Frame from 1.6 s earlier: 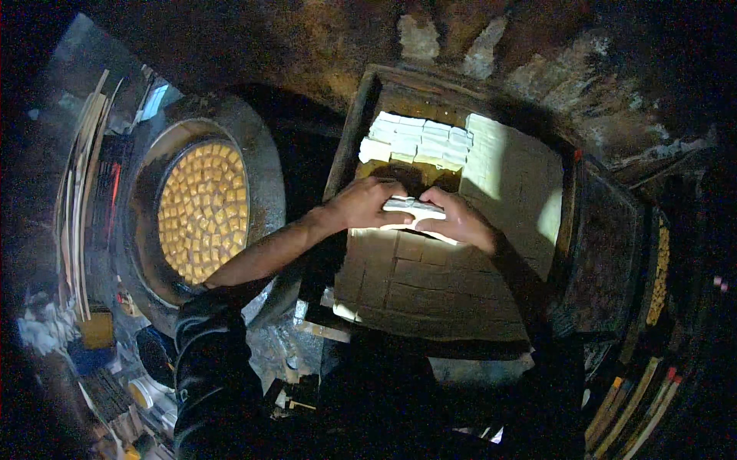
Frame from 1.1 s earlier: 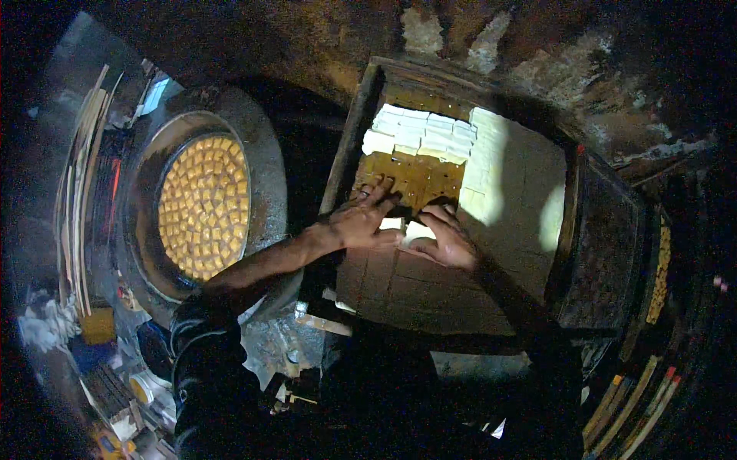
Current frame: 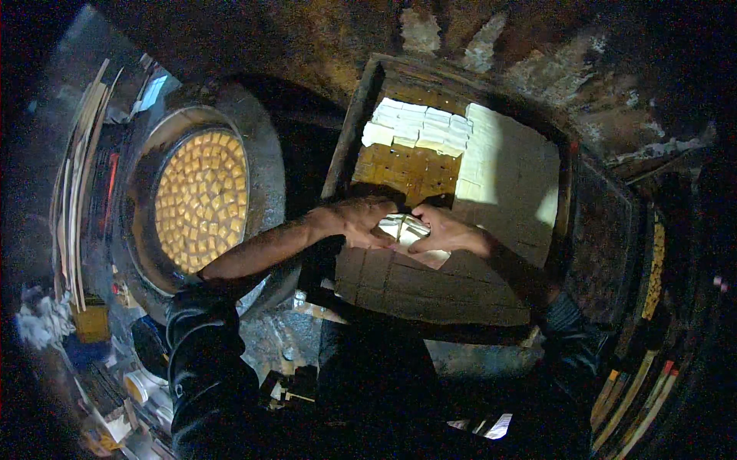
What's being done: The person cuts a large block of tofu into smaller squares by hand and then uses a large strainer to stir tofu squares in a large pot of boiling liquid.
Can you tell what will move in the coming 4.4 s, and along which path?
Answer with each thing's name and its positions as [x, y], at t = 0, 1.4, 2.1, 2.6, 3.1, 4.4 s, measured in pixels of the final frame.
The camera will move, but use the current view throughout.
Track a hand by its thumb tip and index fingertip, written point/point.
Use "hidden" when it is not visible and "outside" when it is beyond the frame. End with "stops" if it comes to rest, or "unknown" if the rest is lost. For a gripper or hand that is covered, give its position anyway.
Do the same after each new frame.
row of stacked white tofu squares: [404, 229] [405, 221] [409, 193] [415, 194] [404, 191] [389, 186]
left hand: [388, 247]/[395, 213] [396, 229]/[394, 209] [395, 205]/[404, 169] [412, 210]/[415, 177] [387, 206]/[391, 162] [362, 203]/[375, 163]
right hand: [413, 252]/[415, 222] [412, 237]/[417, 210] [420, 213]/[426, 178] [436, 219]/[439, 181] [417, 214]/[426, 167] [385, 204]/[388, 173]

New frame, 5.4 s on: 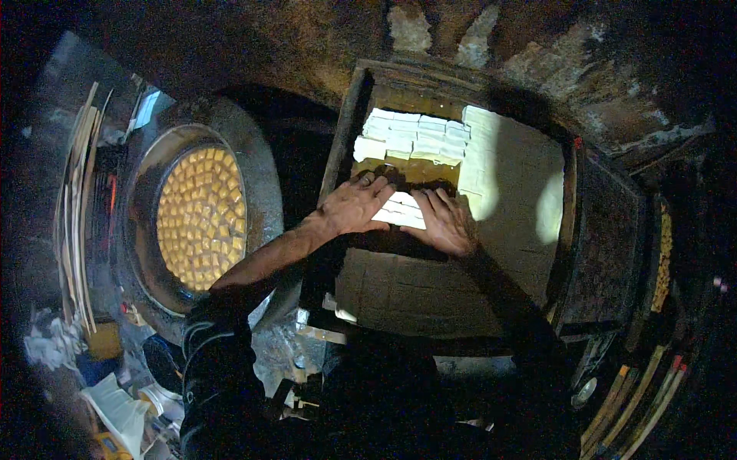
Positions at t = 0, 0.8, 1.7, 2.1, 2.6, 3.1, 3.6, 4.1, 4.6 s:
row of stacked white tofu squares: [401, 210] [408, 182] stops
row of stacked white tofu squares: hidden hidden [396, 262] [393, 258] [391, 258] [395, 265] [401, 263] [391, 287] [379, 288]
left hand: [386, 223]/[390, 185] [396, 197]/[396, 159] [365, 261]/[379, 237] [373, 267]/[376, 246] [384, 265]/[384, 243] [386, 276]/[384, 252] [394, 270]/[389, 248] [375, 300]/[388, 268] [366, 288]/[373, 260]
right hand: [409, 227]/[418, 189] [418, 200]/[423, 167] [412, 275]/[412, 244] [414, 273]/[414, 249] [411, 267]/[415, 251] [406, 281]/[410, 256] [407, 272]/[413, 252] [407, 300]/[408, 270] [383, 293]/[385, 268]

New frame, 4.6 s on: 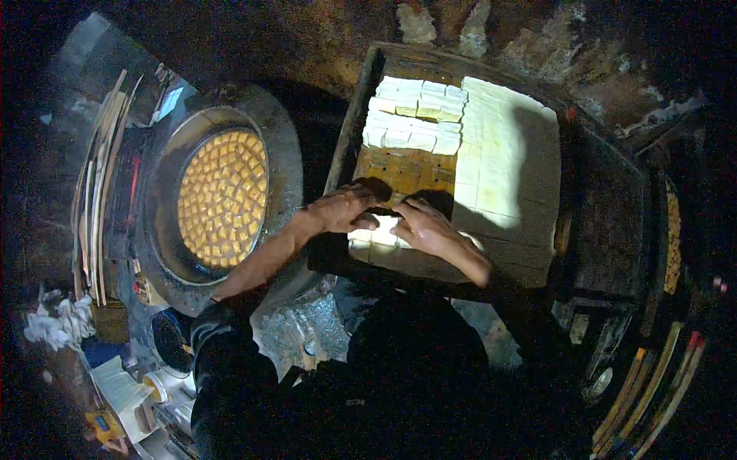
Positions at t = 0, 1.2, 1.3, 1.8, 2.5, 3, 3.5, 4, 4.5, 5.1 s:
row of stacked white tofu squares: [389, 225] [401, 232] [404, 233] [401, 247] [403, 220] [388, 212] [388, 210] [416, 217] [414, 218] [402, 217]
left hand: [377, 227]/[385, 203] [395, 248]/[406, 220] [396, 250]/[407, 223] [389, 256]/[397, 228] [391, 225]/[393, 199] [373, 220]/[378, 195] [374, 221]/[381, 189] [397, 232]/[400, 200] [408, 229]/[417, 207] [389, 227]/[393, 199]
right hand: [394, 230]/[395, 208] [416, 245]/[424, 228] [419, 248]/[427, 232] [416, 263]/[421, 239] [414, 231]/[418, 203] [387, 224]/[394, 188] [389, 224]/[391, 192] [426, 236]/[429, 204] [438, 233]/[440, 198] [414, 232]/[421, 200]

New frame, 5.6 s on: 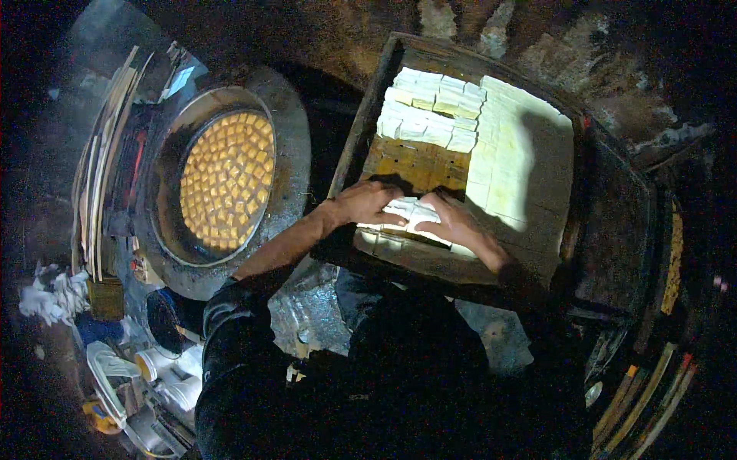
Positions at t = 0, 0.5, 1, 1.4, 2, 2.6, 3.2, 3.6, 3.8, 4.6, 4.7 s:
small white tofu piece: [366, 242] [366, 242] hidden hidden hidden hidden [372, 229] [378, 204] [377, 202] [366, 202] [366, 202]
left hand: [402, 220]/[398, 197] [384, 227]/[384, 216] [378, 242]/[391, 228] [374, 240]/[383, 228] [384, 254]/[389, 233] [389, 254]/[390, 231] [373, 232]/[378, 215] [376, 205]/[379, 183] [374, 210]/[375, 185] [399, 250]/[385, 230] [400, 250]/[388, 231]
right hand: [421, 226]/[425, 200] [423, 235]/[426, 225] [407, 251]/[408, 236] [394, 251]/[398, 234] [422, 256]/[424, 240] [426, 256]/[425, 237] [422, 253]/[423, 236] [429, 255]/[430, 236] [434, 257]/[435, 240] [419, 254]/[418, 238] [419, 254]/[418, 238]

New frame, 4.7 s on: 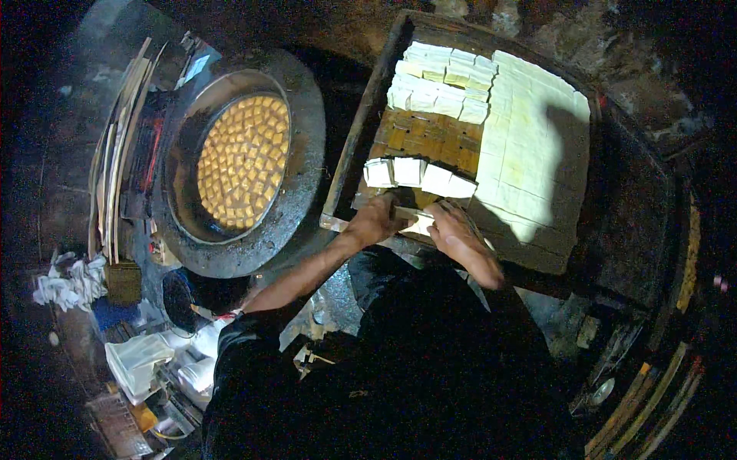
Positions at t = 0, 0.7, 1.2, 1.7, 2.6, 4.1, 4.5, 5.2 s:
row of stacked white tofu squares: [420, 175] [420, 175] [420, 175] [420, 175] [420, 175] [425, 175] [422, 176] [416, 197]
small white tofu piece: [403, 216] [406, 172] [401, 169] [401, 169] hidden hidden hidden hidden
small white tofu piece: [423, 223] [423, 223] [438, 226] [444, 227] [427, 182] hidden hidden hidden
left hand: [411, 223]/[399, 204] [403, 172]/[393, 147] [430, 231]/[414, 210] [439, 227]/[424, 210] [431, 186]/[425, 166] [400, 159]/[402, 138] [402, 170]/[404, 144] [398, 215]/[407, 179]
right hand: [430, 227]/[429, 209] [435, 224]/[429, 211] [456, 216]/[447, 207] [461, 224]/[454, 214] [447, 243]/[430, 237] [465, 187]/[456, 167] [437, 172]/[438, 151] [428, 217]/[434, 175]

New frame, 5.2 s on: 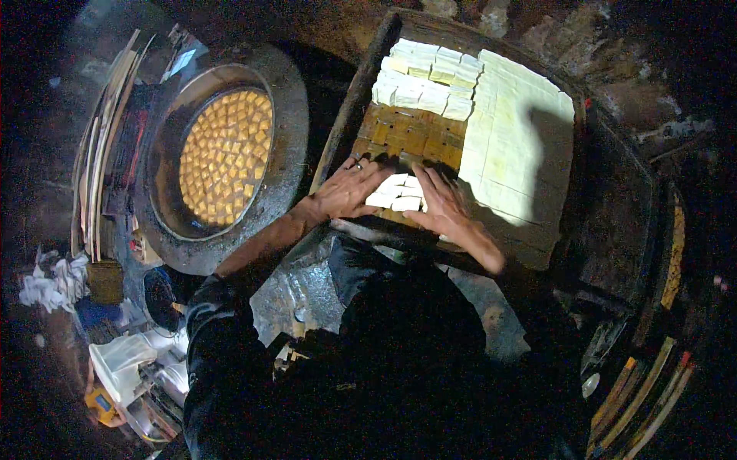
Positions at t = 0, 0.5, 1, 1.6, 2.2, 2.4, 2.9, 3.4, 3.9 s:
row of stacked white tofu squares: [398, 192] [397, 193] [397, 190] [411, 113] [411, 118] [409, 115] [405, 109] [406, 113] [410, 113]
left hand: [380, 209]/[390, 173] [383, 211]/[394, 173] [383, 213]/[396, 177] [396, 141]/[411, 101] [395, 150]/[408, 119] [392, 148]/[409, 113] [373, 141]/[400, 96] [369, 126]/[387, 111] [394, 126]/[395, 93]
right hand: [411, 211]/[416, 170] [405, 211]/[417, 174] [412, 208]/[418, 177] [425, 146]/[428, 112] [419, 149]/[430, 117] [420, 151]/[433, 114] [422, 149]/[430, 112] [421, 151]/[432, 117] [419, 142]/[430, 112]

